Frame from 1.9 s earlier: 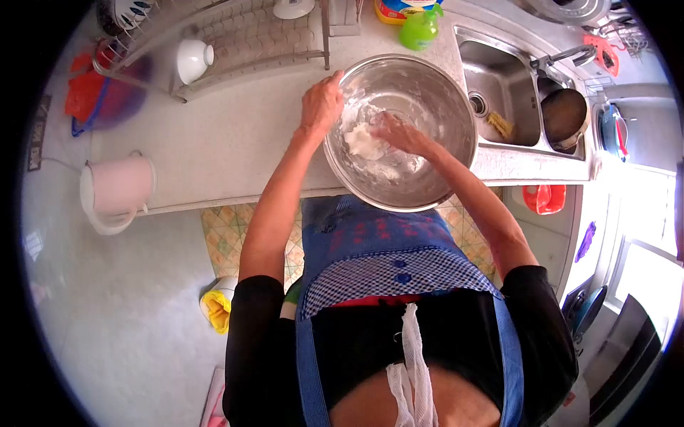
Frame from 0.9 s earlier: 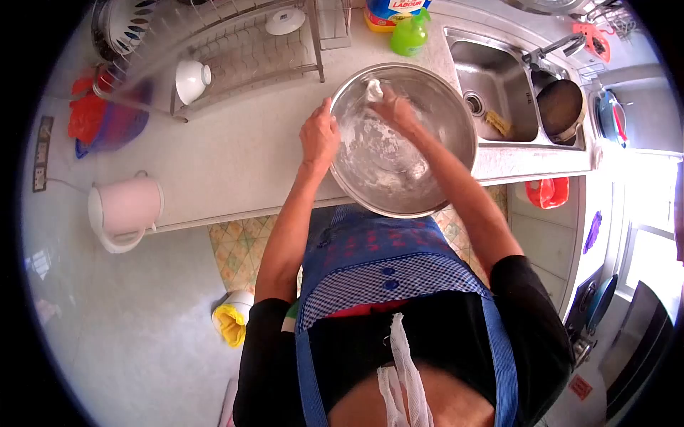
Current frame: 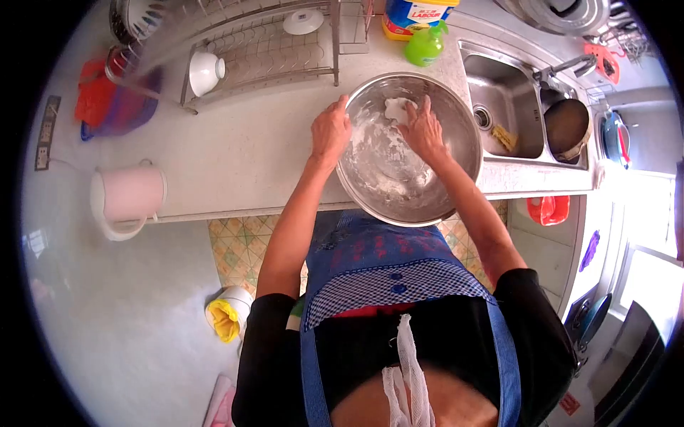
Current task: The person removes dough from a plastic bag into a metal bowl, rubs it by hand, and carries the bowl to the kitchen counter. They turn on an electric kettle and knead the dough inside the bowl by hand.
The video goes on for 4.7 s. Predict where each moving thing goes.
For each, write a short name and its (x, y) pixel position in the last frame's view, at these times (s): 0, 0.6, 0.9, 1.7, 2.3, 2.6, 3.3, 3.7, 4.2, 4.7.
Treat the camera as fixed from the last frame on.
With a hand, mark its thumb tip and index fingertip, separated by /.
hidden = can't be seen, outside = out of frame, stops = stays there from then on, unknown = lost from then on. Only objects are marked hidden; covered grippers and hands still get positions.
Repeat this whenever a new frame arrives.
large stainless steel bowl: (408, 148) (411, 148) (413, 149) (413, 149) (385, 159) (384, 160) (379, 149) (390, 148) (395, 148) (378, 149)
lump of white dough: (399, 110) (404, 122) (404, 122) (404, 122) (404, 122) (404, 122) (391, 140) (408, 157) (416, 155) (404, 127)
left hand: (344, 117)/(343, 96) (347, 119)/(345, 100) (346, 121)/(345, 102) (347, 120)/(346, 101) (355, 96)/(362, 80) (351, 100)/(358, 82) (307, 141)/(303, 108) (339, 101)/(357, 70) (339, 101)/(358, 72) (314, 107)/(329, 81)
right hand: (399, 120)/(407, 103) (365, 143)/(364, 132) (363, 155)/(360, 147) (363, 148)/(357, 140) (386, 158)/(379, 147) (393, 188)/(388, 179) (410, 131)/(404, 123) (415, 142)/(407, 129) (414, 149)/(406, 139) (409, 135)/(397, 123)

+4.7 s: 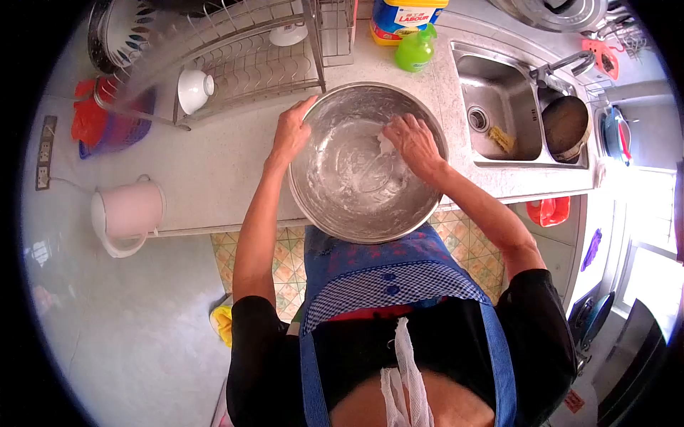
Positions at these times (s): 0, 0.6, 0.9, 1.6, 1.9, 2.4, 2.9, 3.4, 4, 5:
lump of white dough: (390, 143) (393, 154) (392, 156) (401, 165) (412, 164) (412, 164) (394, 178) (405, 147) (397, 162) (352, 206)
left hand: (302, 123)/(315, 95) (300, 127)/(312, 100) (303, 123)/(314, 97) (318, 114)/(330, 87) (307, 127)/(312, 103) (308, 127)/(314, 102) (308, 127)/(317, 102) (309, 128)/(316, 102) (311, 125)/(318, 100) (311, 130)/(315, 105)
right hand: (399, 147)/(387, 135) (388, 158)/(390, 139) (394, 161)/(386, 133) (398, 171)/(405, 163) (381, 172)/(379, 166) (367, 201)/(363, 198) (391, 181)/(388, 164) (404, 154)/(398, 143) (393, 168)/(388, 153) (352, 214)/(355, 203)

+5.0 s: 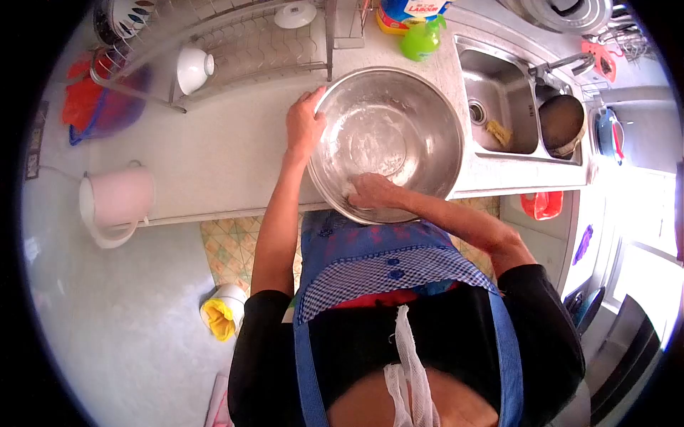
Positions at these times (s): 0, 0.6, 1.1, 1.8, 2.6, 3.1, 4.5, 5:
lump of white dough: (355, 191) (375, 89) (380, 196) (382, 193) (379, 106) (373, 179) (358, 176) (406, 174)
left hand: (317, 112)/(323, 86) (330, 102)/(326, 89) (328, 101)/(323, 90) (331, 104)/(327, 90) (330, 103)/(325, 90) (328, 105)/(324, 93) (333, 102)/(328, 92) (334, 142)/(312, 124)
right hand: (355, 200)/(357, 189) (368, 87)/(372, 84) (386, 203)/(365, 183) (389, 201)/(374, 183) (385, 118)/(372, 112) (379, 179)/(376, 163) (367, 179)/(367, 173) (400, 172)/(412, 144)

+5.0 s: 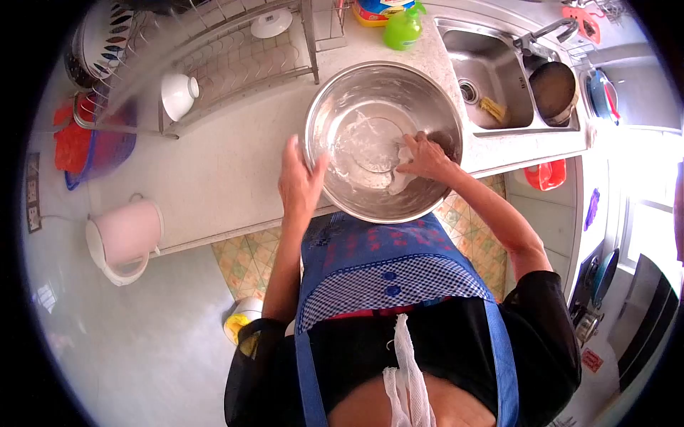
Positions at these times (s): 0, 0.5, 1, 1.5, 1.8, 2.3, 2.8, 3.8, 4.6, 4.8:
lump of white dough: (404, 169) (394, 177) (397, 180) (390, 156) (387, 146) (367, 139) (399, 157) (399, 163) (407, 164) (399, 174)
left hand: (326, 152)/(301, 138) (321, 106)/(322, 84) (317, 104)/(319, 81) (320, 104)/(323, 82) (321, 103)/(324, 81) (321, 104)/(320, 83) (318, 105)/(316, 84) (313, 108)/(310, 89) stops
right hand: (398, 168)/(406, 138) (394, 168)/(396, 164) (406, 189)/(401, 170) (397, 158)/(397, 149) (400, 168)/(386, 149) (368, 150)/(360, 141) (395, 166)/(391, 144) (404, 190)/(404, 149) (408, 173)/(401, 162) (398, 178)/(398, 171)

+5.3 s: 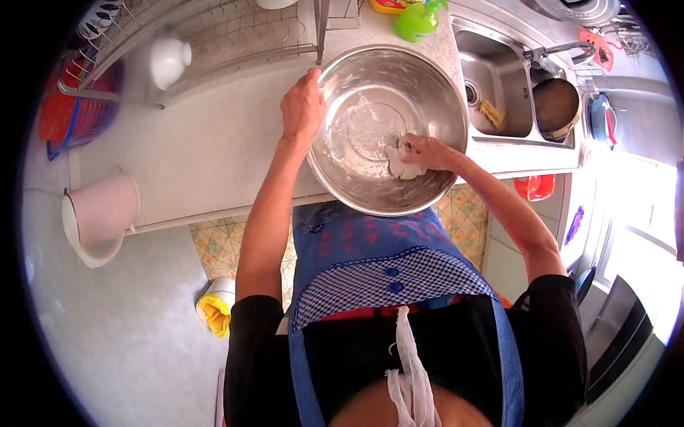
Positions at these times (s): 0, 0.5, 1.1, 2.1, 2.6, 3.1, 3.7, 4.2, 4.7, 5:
lump of white dough: (404, 161) (374, 172) (398, 158) (361, 166) (337, 164) (361, 143) (392, 118) (383, 135) (368, 125) (379, 144)
right hand: (398, 161)/(400, 148) (380, 177)/(379, 168) (402, 167)/(402, 140) (360, 172)/(361, 146) (341, 167)/(333, 161) (387, 146)/(381, 122) (390, 109)/(389, 105) (385, 148)/(387, 117) (358, 119)/(365, 108) (382, 149)/(383, 131)

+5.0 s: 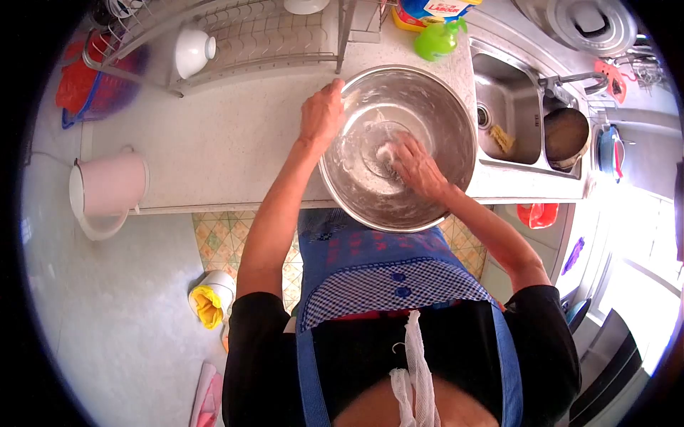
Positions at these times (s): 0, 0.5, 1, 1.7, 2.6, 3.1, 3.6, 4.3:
lump of white dough: (389, 157) (375, 143) (353, 142) (352, 150) (350, 168) (363, 154) (369, 126) (380, 152)
right hand: (392, 162)/(394, 145) (371, 154)/(378, 140) (343, 146)/(346, 140) (352, 171)/(353, 145) (349, 171)/(351, 164) (358, 150)/(363, 130) (364, 115)/(367, 112) (370, 148)/(373, 134)

